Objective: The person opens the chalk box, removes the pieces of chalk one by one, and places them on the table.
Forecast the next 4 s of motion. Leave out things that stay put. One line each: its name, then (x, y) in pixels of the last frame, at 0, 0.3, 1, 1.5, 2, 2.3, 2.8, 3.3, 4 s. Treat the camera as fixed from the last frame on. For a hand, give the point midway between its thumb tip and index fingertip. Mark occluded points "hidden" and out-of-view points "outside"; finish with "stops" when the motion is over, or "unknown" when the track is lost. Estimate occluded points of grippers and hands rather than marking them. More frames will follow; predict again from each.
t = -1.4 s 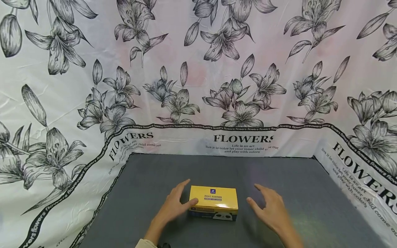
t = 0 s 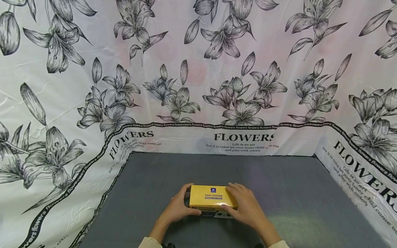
right hand: (226, 195) (224, 195) (221, 197) (219, 199) (221, 199) (221, 198) (220, 199) (217, 200) (217, 200)

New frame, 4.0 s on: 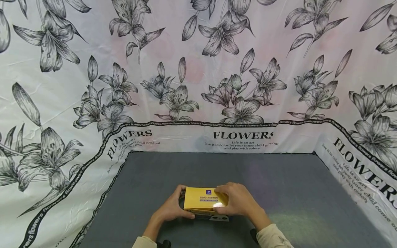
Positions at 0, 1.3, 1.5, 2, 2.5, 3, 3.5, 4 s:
right hand: (217, 199) (232, 189) (240, 194) (237, 198) (233, 187) (231, 179) (229, 179) (230, 184)

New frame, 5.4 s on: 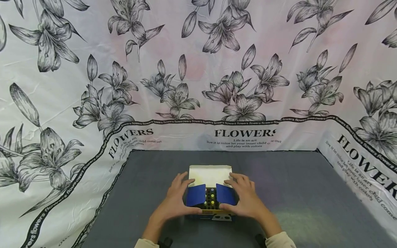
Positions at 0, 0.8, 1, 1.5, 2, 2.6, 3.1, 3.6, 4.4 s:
left hand: (201, 193) (198, 188) (195, 184) (186, 187) (184, 196) (187, 199) (187, 201) (185, 200) (195, 192)
right hand: (224, 192) (236, 187) (240, 185) (247, 192) (245, 197) (239, 199) (236, 199) (238, 200) (235, 193)

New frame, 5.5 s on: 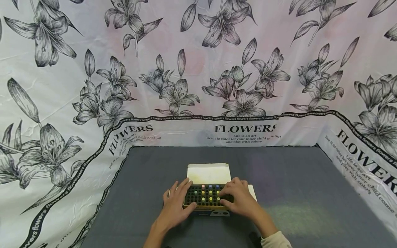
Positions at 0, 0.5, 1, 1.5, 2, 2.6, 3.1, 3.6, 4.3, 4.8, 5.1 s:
yellow chalk stick: (218, 198) (218, 198) (219, 196) (219, 193) (232, 186) (257, 187) (267, 198) (266, 213) (266, 219) stops
left hand: (198, 190) (198, 190) (198, 190) (198, 190) (198, 190) (193, 188) stops
right hand: (221, 198) (220, 198) (220, 195) (223, 189) (237, 179) (263, 178) (268, 187) (264, 199) (263, 206) (263, 196) (258, 184)

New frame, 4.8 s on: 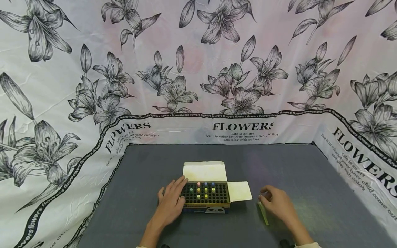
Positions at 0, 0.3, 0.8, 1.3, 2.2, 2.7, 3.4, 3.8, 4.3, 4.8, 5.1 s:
yellow chalk stick: (213, 189) (213, 189) (213, 189) (213, 189) (214, 189) (215, 187) (228, 185) (244, 184) (262, 190) (273, 200) (274, 208)
right hand: (261, 194) (256, 181) (231, 185) (219, 188) (216, 189) (217, 185) (232, 178) (249, 177) (266, 181) (275, 190) (272, 197)

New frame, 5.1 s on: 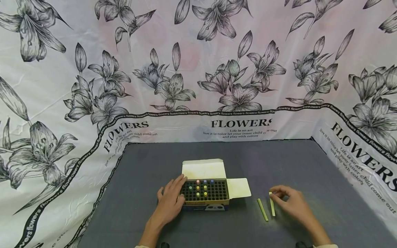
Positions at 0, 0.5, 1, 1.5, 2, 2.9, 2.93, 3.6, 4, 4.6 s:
right hand: (271, 193) (268, 199) (265, 198) (265, 199) (263, 182) (227, 180) (226, 180) (215, 182) stops

